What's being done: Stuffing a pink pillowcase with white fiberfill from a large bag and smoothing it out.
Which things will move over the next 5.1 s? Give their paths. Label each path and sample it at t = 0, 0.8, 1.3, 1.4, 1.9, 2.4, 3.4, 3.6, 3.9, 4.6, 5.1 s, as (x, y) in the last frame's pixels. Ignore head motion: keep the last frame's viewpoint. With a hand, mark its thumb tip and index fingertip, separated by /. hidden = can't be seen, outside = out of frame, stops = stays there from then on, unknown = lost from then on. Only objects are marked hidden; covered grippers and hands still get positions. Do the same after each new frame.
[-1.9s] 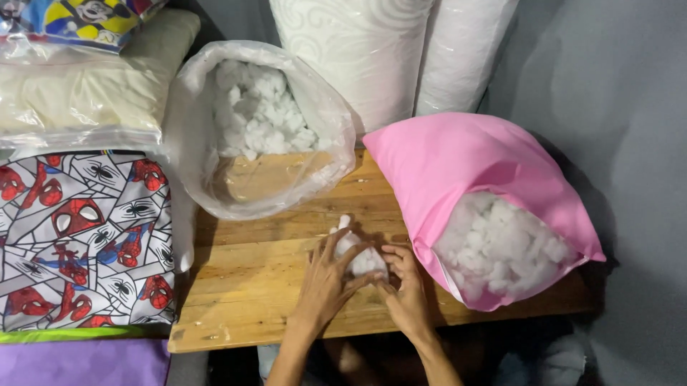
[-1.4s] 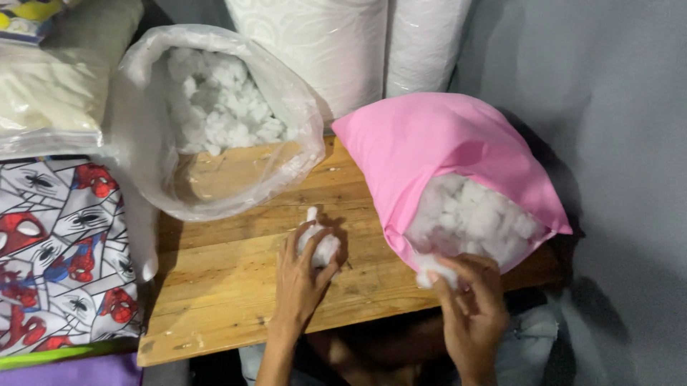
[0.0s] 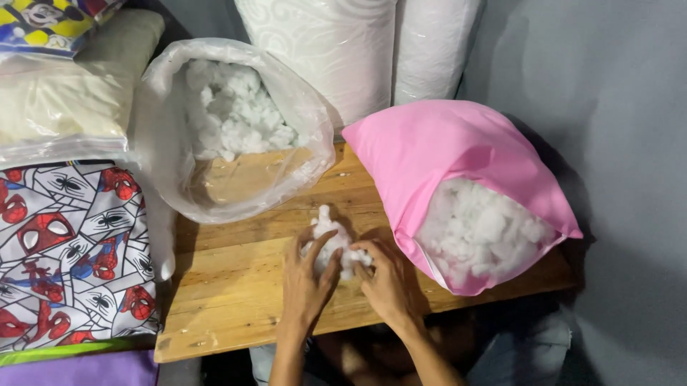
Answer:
white fiberfill clump: (331, 244) (322, 241) (322, 241) (321, 240) (322, 241) (323, 240) (332, 242) (333, 245) (336, 257) (329, 254) (289, 267)
left hand: (340, 253)/(336, 231) (328, 250)/(319, 231) (327, 251)/(318, 232) (328, 251)/(319, 232) (328, 252)/(320, 234) (329, 251)/(320, 233) (333, 258)/(328, 233) (338, 258)/(331, 235) (342, 257)/(340, 247) (326, 275)/(311, 233) (276, 262)/(271, 250)
right hand: (355, 266)/(350, 251) (474, 224)/(479, 213) (464, 235)/(461, 213) (460, 246)/(463, 218) (454, 266)/(440, 254) (463, 238)/(457, 226) (416, 266)/(408, 260) (347, 267)/(346, 238) (354, 266)/(350, 255) (337, 288)/(336, 250) (355, 270)/(351, 260)

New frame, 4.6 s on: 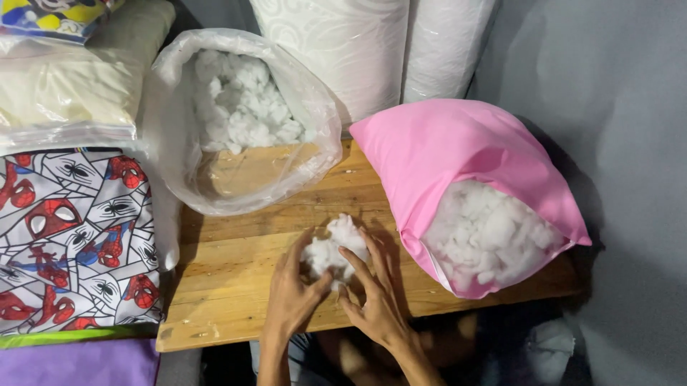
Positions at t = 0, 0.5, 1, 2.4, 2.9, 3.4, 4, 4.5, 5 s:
white fiberfill clump: (333, 251) (292, 262) (350, 277) (423, 274) (410, 276) (435, 270) (418, 266) (412, 263) (441, 270)
left hand: (329, 272)/(315, 229) (279, 257)/(275, 244) (341, 282)/(337, 255) (427, 277)/(420, 254) (410, 276)/(405, 260) (431, 269)/(429, 248) (413, 267)/(415, 249) (411, 266)/(410, 248) (446, 268)/(442, 255)
right hand: (340, 285)/(340, 247) (359, 268)/(355, 257) (376, 302)/(382, 282) (490, 265)/(490, 248) (467, 236)/(460, 223) (478, 271)/(472, 259) (468, 269)/(463, 260) (457, 249)/(445, 232) (480, 277)/(474, 256)

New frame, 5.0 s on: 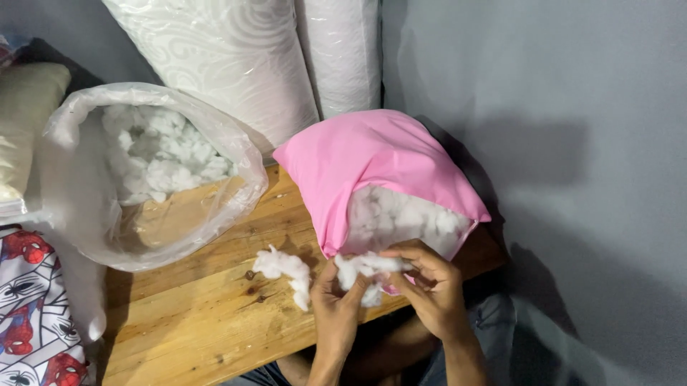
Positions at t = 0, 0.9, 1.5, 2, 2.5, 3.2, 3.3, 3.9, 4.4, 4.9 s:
white fiberfill clump: (361, 274) (337, 291) (371, 283) (364, 290) (293, 290) (335, 283) (350, 278) (337, 263) (335, 275) (362, 268)
left hand: (369, 271)/(364, 259) (333, 273)/(338, 258) (388, 284)/(371, 258) (375, 294)/(373, 273) (286, 295)/(288, 286) (341, 283)/(338, 270) (360, 278)/(351, 264) (342, 251)/(351, 231) (317, 275)/(357, 251) (381, 274)/(375, 252)
right hand: (390, 273)/(383, 255) (393, 223)/(385, 215) (371, 284)/(370, 257) (437, 236)/(446, 234) (510, 225)/(534, 227) (409, 225)/(395, 220) (391, 259)/(389, 242) (425, 233)/(434, 228) (396, 220)/(387, 206) (390, 262)/(389, 255)

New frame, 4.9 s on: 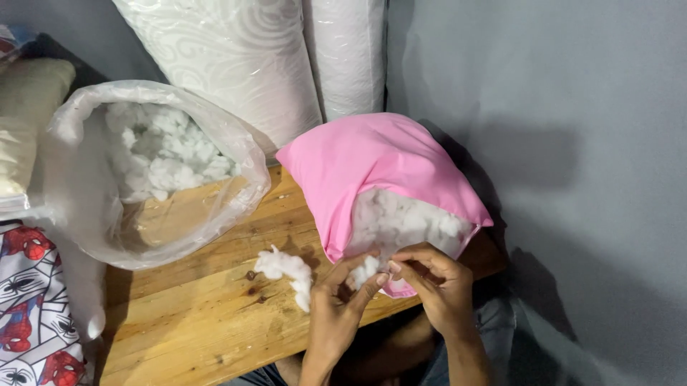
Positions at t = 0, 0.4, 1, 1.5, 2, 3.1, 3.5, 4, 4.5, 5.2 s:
white fiberfill clump: (365, 271) (379, 263) (395, 257) hidden hidden hidden hidden hidden hidden hidden
left hand: (385, 277)/(378, 255) (391, 270)/(386, 241) (393, 264)/(391, 251) (382, 272)/(393, 239) (396, 226)/(380, 199) (380, 261)/(378, 249) (378, 248)/(377, 238) (368, 269)/(351, 293) (363, 287)/(357, 300) (365, 287)/(361, 306)
right hand: (393, 266)/(392, 259) (393, 269)/(395, 257) (404, 269)/(405, 260) (409, 214)/(405, 210) (414, 214)/(406, 200) (399, 231)/(393, 201) (389, 271)/(384, 234) (415, 257)/(413, 256) (387, 269)/(372, 251) (387, 273)/(373, 249)

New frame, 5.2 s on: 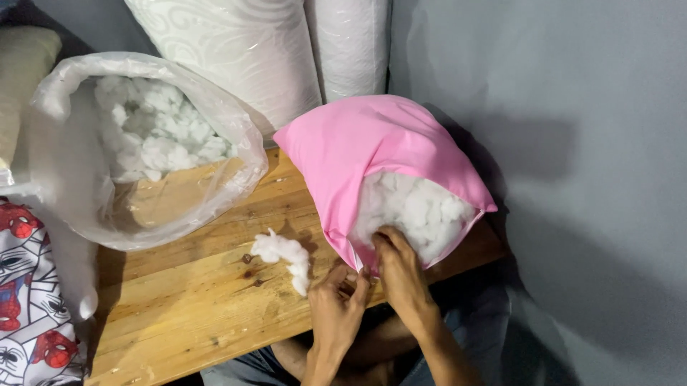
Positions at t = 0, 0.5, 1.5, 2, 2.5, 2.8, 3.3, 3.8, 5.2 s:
small white fiberfill clump: (283, 253) (283, 253) (286, 252) (291, 253) (311, 268) (302, 257) (303, 271) (308, 272) (302, 277)
left hand: (364, 271)/(359, 290) (391, 273)/(375, 296) (312, 262)/(283, 229) (286, 254)/(277, 245) (311, 259)/(312, 245) (309, 243)/(311, 247) (309, 258)/(315, 257) (315, 260)/(322, 258) (310, 266)/(312, 267)
right hand: (386, 257)/(372, 233) (433, 260)/(442, 247) (334, 293)/(330, 286) (293, 279)/(309, 239) (315, 280)/(313, 254) (362, 272)/(363, 258) (388, 187)/(389, 187) (402, 201)/(405, 184) (415, 255)/(416, 245)

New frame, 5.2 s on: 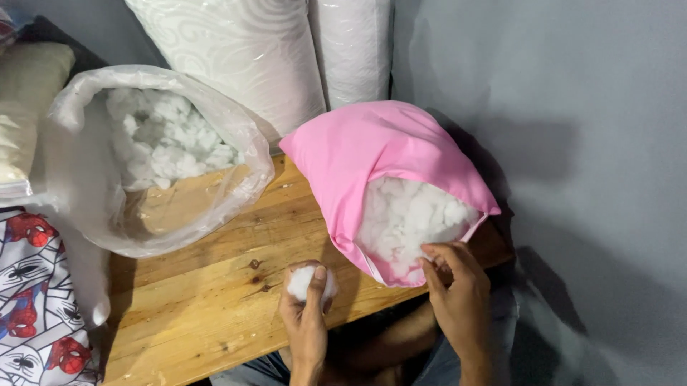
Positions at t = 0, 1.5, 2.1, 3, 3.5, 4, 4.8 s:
small white fiberfill clump: (310, 283) (330, 275) (349, 275) (334, 294) (337, 298) (339, 298) (372, 270)
left hand: (318, 272)/(320, 273) (343, 267)/(343, 257) (342, 275)/(353, 248) (341, 264)/(343, 270) (347, 266)/(346, 276) (349, 267)/(350, 274) (366, 260)/(366, 242)
right hand: (422, 260)/(423, 250) (397, 207)/(393, 200) (407, 218)/(397, 206) (428, 215)/(434, 200) (389, 212)/(385, 191) (389, 197)/(388, 177) (391, 281)/(395, 243)

